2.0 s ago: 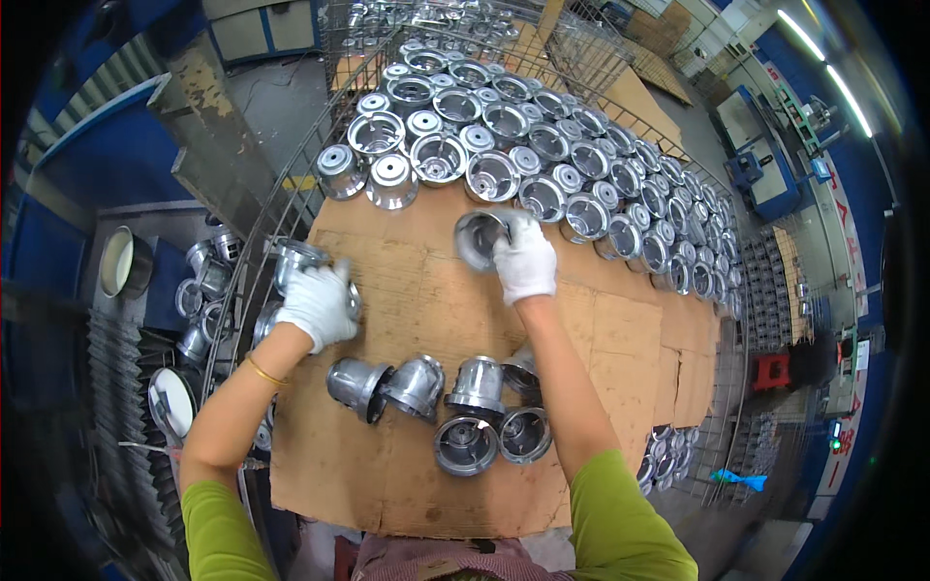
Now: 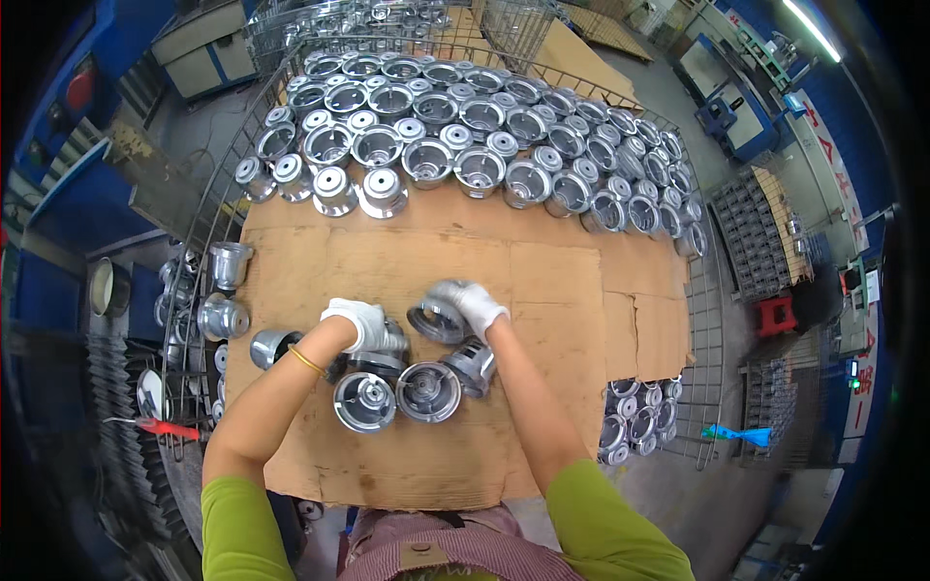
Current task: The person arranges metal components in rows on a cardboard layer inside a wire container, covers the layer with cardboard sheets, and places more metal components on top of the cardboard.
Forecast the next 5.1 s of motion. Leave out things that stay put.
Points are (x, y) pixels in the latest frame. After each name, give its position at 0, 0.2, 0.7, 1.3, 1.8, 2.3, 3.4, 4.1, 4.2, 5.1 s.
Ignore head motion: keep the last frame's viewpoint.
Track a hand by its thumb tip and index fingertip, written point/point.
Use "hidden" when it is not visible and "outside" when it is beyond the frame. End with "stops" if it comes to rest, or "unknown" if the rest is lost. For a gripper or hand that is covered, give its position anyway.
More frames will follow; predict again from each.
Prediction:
cup-shaped metal housing: (378, 346) (383, 337) (422, 209) (430, 214) (429, 208) (441, 208) (441, 208) (441, 208) (441, 208) (433, 200)
cup-shaped metal housing: (439, 317) (484, 237) (476, 224) (476, 235) (476, 209) stops
cup-shaped metal housing: (312, 348) (312, 348) (312, 348) (312, 348) (312, 348) (328, 353) (524, 230) (523, 216) (525, 216) (529, 220)
cup-shaped metal housing: (472, 366) (472, 366) (472, 366) (472, 366) (472, 366) (475, 386) (559, 230) (565, 230) (565, 231) (572, 235)
left hand: (402, 340)/(370, 319) (404, 353)/(372, 318) (442, 227)/(397, 189) (446, 235)/(408, 202) (438, 227)/(400, 198) (344, 365)/(324, 315) (529, 249)/(491, 210) (531, 234)/(497, 210) (530, 235)/(494, 212) (446, 237)/(437, 228)
right hand: (431, 287)/(436, 290) (466, 228)/(483, 215) (458, 249)/(491, 220) (462, 261)/(495, 232) (468, 232)/(501, 207) (494, 400)/(473, 364) (537, 243)/(580, 220) (542, 237)/(589, 225) (544, 238)/(579, 227) (466, 242)/(464, 232)

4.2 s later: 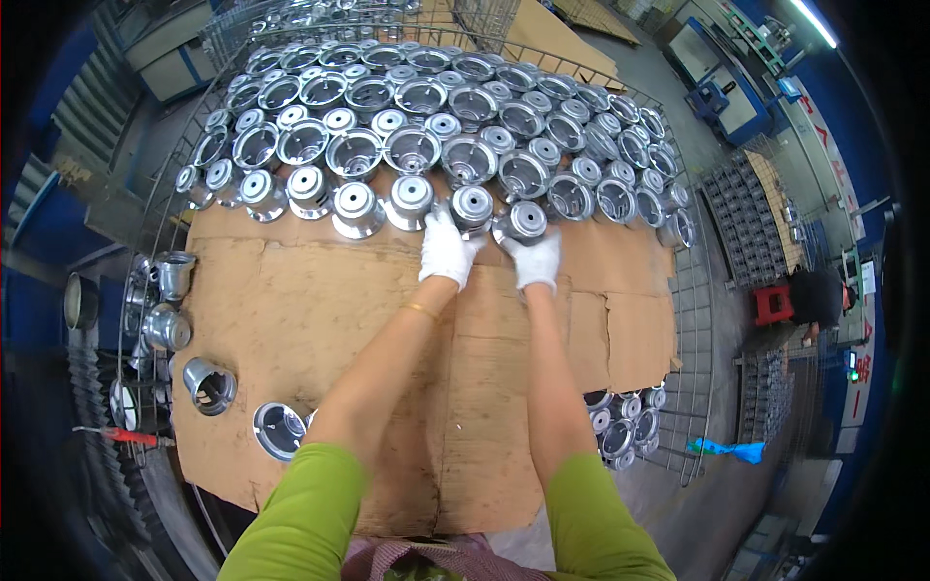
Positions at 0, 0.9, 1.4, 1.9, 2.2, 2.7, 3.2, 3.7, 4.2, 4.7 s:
cup-shaped metal housing: (173, 275) (173, 275) (173, 275) (173, 275) (173, 275) (181, 261) (219, 265) (575, 256) (586, 251) (582, 241)
cup-shaped metal housing: (209, 385) (209, 385) (209, 385) (209, 385) (209, 385) (209, 385) (326, 303) (627, 258) (628, 280) (621, 242)
left hand: (482, 229)/(440, 205) (390, 236)/(381, 226) (287, 224)/(275, 229) (296, 209)/(288, 213) (288, 222)/(281, 220) (199, 257)/(191, 245) (216, 257)/(211, 236) (549, 233)/(543, 247) (582, 270)/(563, 226) (561, 256)/(570, 217)
right hand: (500, 232)/(543, 218) (413, 240)/(411, 229) (377, 248)/(368, 233) (328, 218)/(323, 210) (321, 225)/(314, 218) (246, 344)/(238, 312) (362, 301)/(362, 286) (603, 266)/(602, 263) (595, 287)/(633, 260) (588, 253)/(630, 234)

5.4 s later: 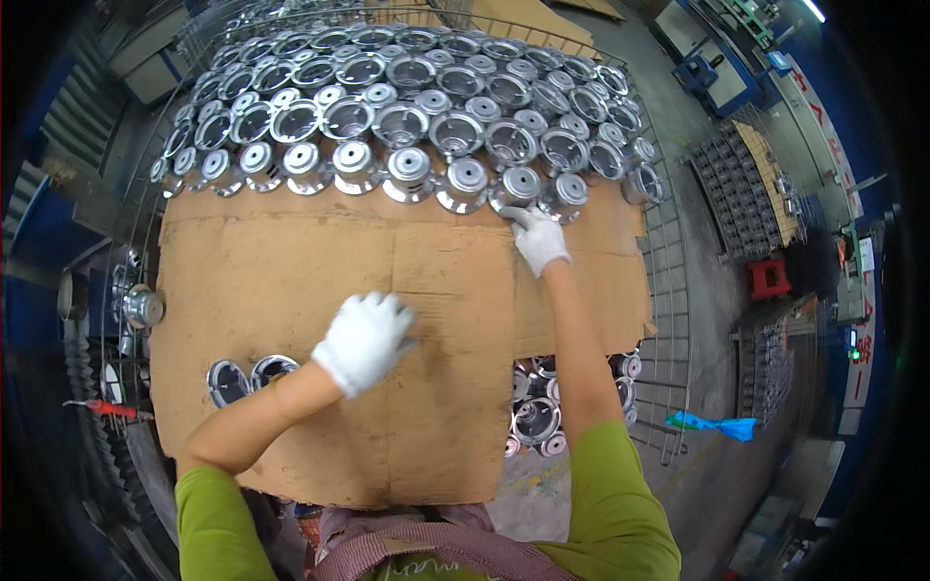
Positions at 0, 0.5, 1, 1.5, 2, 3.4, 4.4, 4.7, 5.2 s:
cup-shaped metal housing: (230, 385) (230, 385) (230, 368) (428, 316) (578, 284) (643, 212) (645, 214) (654, 219) (654, 219)
cup-shaped metal housing: (275, 375) (275, 375) (293, 373) (627, 227) (618, 206) stops
left hand: (408, 343)/(406, 320) (208, 393)/(197, 375) (233, 399)/(232, 391) (390, 331)/(386, 322) (553, 281)/(548, 282) (529, 352)/(525, 321) (527, 353)/(530, 322) (526, 357)/(526, 326) (529, 220)/(518, 215)
right hand: (517, 224)/(504, 213) (485, 205)/(477, 199) (340, 391)/(328, 382) (640, 230)/(620, 233) (610, 213)/(619, 205) (622, 191)/(623, 182) (622, 223)/(648, 219) (592, 242)/(593, 228) (539, 221)/(536, 211)

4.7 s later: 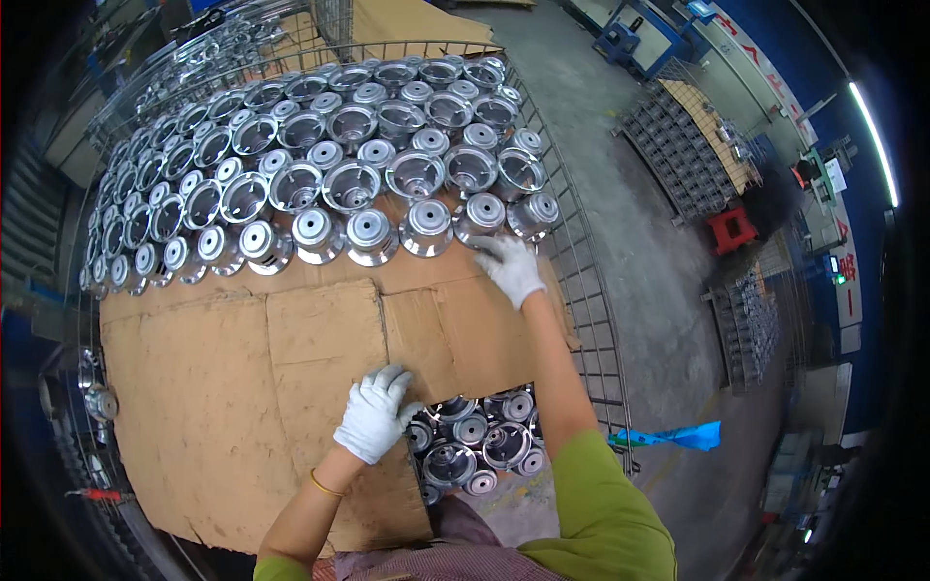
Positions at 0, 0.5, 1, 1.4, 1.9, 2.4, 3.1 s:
cup-shaped metal housing: (99, 404) (99, 404) (99, 404) (97, 396) (112, 402) (451, 392) (540, 249)
left hand: (416, 407)/(407, 377) (398, 260)/(391, 254) (360, 297)/(353, 280) (103, 377)/(87, 389) (111, 393)/(105, 385) (452, 428)/(422, 365) (269, 514)/(237, 488)
right hand: (479, 263)/(481, 246) (412, 257)/(412, 244) (457, 271)/(455, 262) (496, 333)/(494, 322) (411, 385)/(414, 367) (439, 431)/(441, 376) (547, 261)/(557, 242)

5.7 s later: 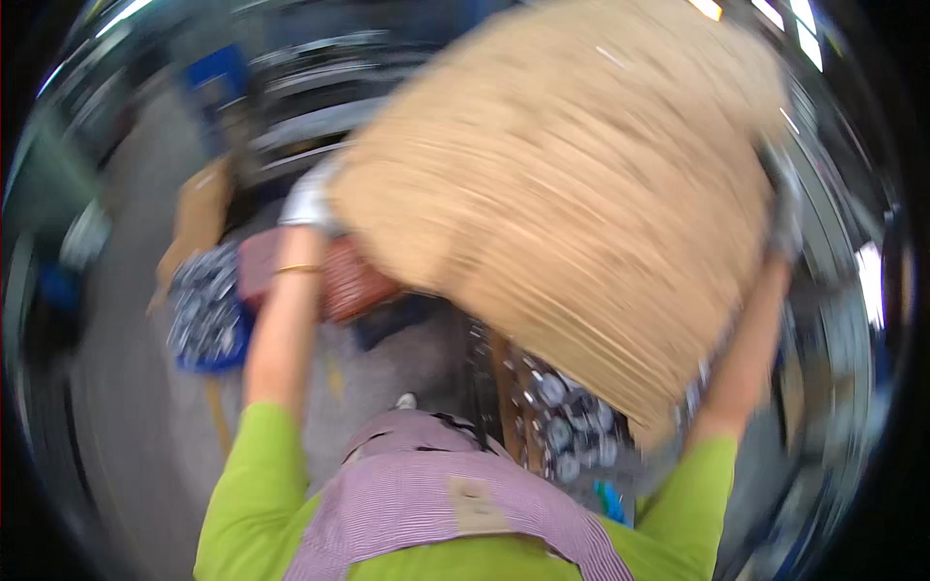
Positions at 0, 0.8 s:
large brown cardboard sheet: (559, 203) (261, 384)
left hand: (343, 161)/(359, 160) (174, 488)/(175, 474)
right hand: (768, 145)/(750, 124) (329, 266)/(327, 270)

